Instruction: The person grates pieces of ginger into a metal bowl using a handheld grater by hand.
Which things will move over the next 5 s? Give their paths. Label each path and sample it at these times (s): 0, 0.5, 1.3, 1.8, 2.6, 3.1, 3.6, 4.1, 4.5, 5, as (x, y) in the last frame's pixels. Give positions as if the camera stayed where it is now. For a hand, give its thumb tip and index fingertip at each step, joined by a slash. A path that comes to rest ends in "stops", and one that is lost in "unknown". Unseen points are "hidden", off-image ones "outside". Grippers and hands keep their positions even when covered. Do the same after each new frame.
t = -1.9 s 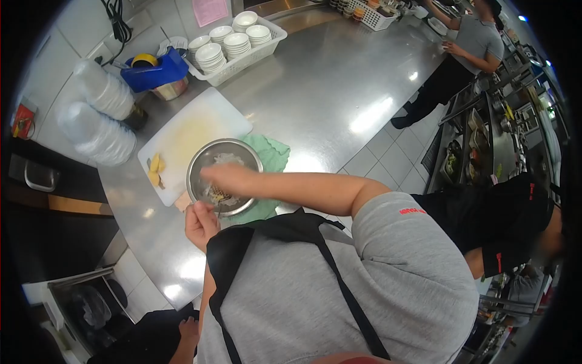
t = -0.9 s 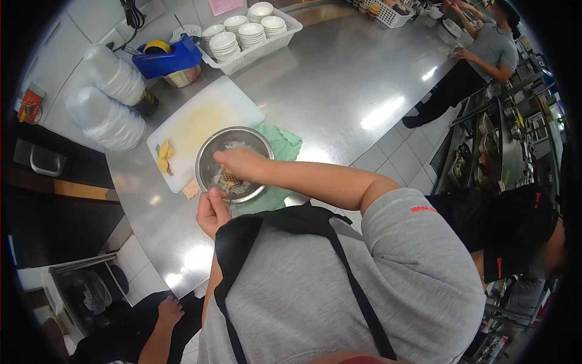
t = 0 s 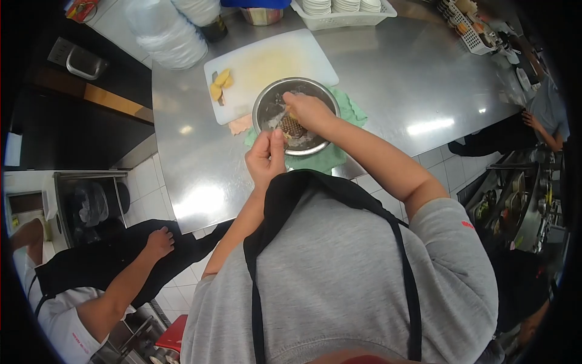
small metal hand grater: (292, 126) (288, 130) (287, 120) (281, 114) (289, 121) (288, 124) (289, 123) (289, 122) (290, 121) (288, 128)
large peeled ginger piece: (292, 113) (286, 122) (298, 104) (284, 102) (292, 111) (284, 118) (287, 114) (290, 111) (292, 108) hidden
left hand: (276, 132)/(284, 145) (272, 132)/(279, 145) (269, 126)/(275, 139) (262, 120)/(269, 134) (273, 129)/(280, 142) stops
right hand: (289, 108)/(291, 104) (283, 120)/(283, 114) (286, 98)/(289, 100) (283, 102)/(281, 92) (289, 109)/(288, 103) (288, 120)/(286, 113) (278, 130)/(277, 128) (279, 121)/(282, 118) (290, 114)/(288, 104) (283, 124)/(292, 120)

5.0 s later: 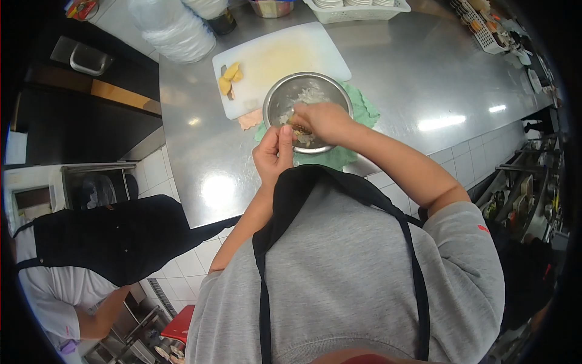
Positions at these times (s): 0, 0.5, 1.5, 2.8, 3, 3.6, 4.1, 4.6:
left hand: (285, 128)/(292, 143) (284, 129)/(291, 143) (275, 125)/(285, 138) (268, 117)/(275, 128) (265, 114)/(275, 124) (245, 106)/(267, 117) (276, 112)/(291, 124) (279, 119)/(292, 132)
right hand: (296, 121)/(306, 116) (296, 110)/(303, 111) (294, 115)/(299, 118) (285, 115)/(293, 119) (298, 105)/(308, 107) (282, 113)/(291, 119) (297, 108)/(308, 113) (293, 114)/(302, 118)

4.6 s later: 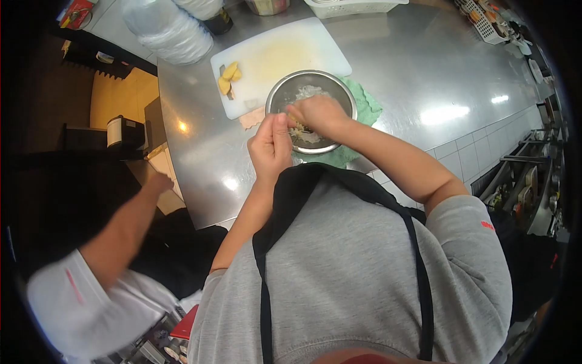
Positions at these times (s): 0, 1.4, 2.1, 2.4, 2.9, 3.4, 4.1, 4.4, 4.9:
large peeled ginger piece: (293, 117) (309, 92) (309, 109) (301, 113) (304, 112) (302, 106) stops
right hand: (293, 112)/(303, 116) (310, 89)/(303, 89) (308, 114)/(312, 107) (304, 116)/(311, 112) (307, 115)/(311, 109) (302, 110)/(308, 109) (301, 112)/(307, 115) stops

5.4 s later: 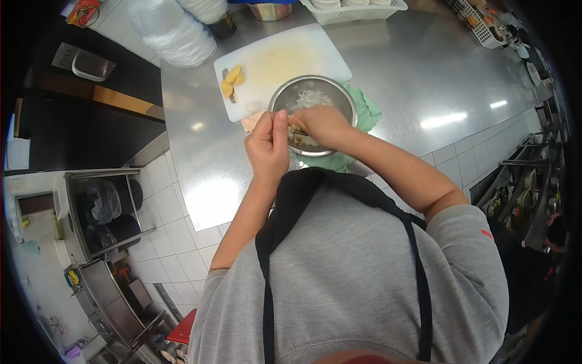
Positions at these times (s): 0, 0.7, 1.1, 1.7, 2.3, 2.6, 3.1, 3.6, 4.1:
small metal hand grater: (299, 131) (306, 127) (304, 128) (310, 118) (308, 126) (307, 117) (318, 113) (302, 108) (297, 106)
large peeled ginger piece: (302, 116) (303, 119) (306, 109) (311, 95) (303, 114) (306, 89) (319, 100) (326, 96) (306, 108)
left hand: (281, 111)/(288, 125) (284, 115)/(291, 129) (282, 115)/(288, 128) (277, 108)/(284, 124) (278, 111)/(285, 127) (258, 93)/(273, 107) (302, 69)/(317, 75) (279, 33)/(296, 48) (266, 35)/(285, 49)
right hand: (296, 119)/(302, 121) (299, 112)/(312, 116) (300, 119)/(314, 126) (312, 92)/(318, 94) (311, 118)/(312, 112) (311, 95)/(314, 91) (323, 104)/(327, 102) (337, 103)/(337, 97) (316, 115)/(313, 109)

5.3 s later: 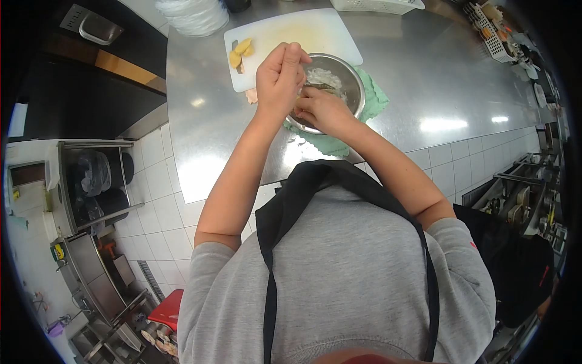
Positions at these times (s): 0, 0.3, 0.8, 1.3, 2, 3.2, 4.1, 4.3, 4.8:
small metal hand grater: (317, 89) (311, 103) (310, 94) (303, 91) (304, 95) (315, 103) stops
large peeled ginger piece: (328, 94) (332, 97) (277, 54) (263, 62) hidden (266, 61) stops
small pale piece of ginger or garlic: hidden hidden hidden hidden (247, 69) (305, 100) (306, 94) stops
left hand: (295, 46)/(306, 64) (288, 58)/(298, 75) (309, 119)/(306, 118) (305, 114)/(302, 114) (307, 116)/(304, 116) (306, 113)/(305, 116) stops
right hand: (302, 115)/(301, 110) (329, 110)/(330, 108) (269, 58)/(268, 54) (260, 66)/(257, 64) (257, 69)/(251, 62) (310, 98)/(314, 93) (306, 96)/(312, 92) (306, 93)/(311, 90) (309, 91)/(312, 88)

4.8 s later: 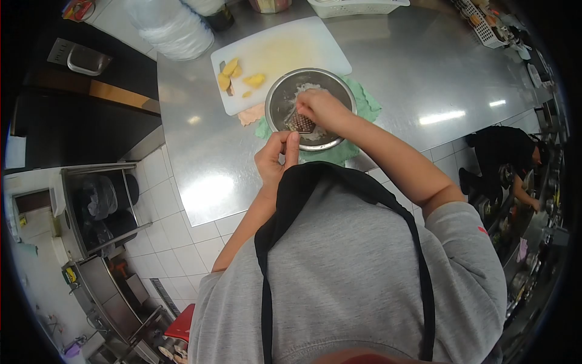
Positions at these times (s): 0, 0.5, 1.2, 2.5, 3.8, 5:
small metal hand grater: (303, 122) (302, 123) (314, 123) (315, 125) (308, 122) (305, 116)
right hand: (299, 109)/(302, 105) (298, 116)/(303, 112) (298, 112)/(301, 109) (294, 119)/(298, 113) (300, 111)/(309, 108) (314, 136)/(309, 124)

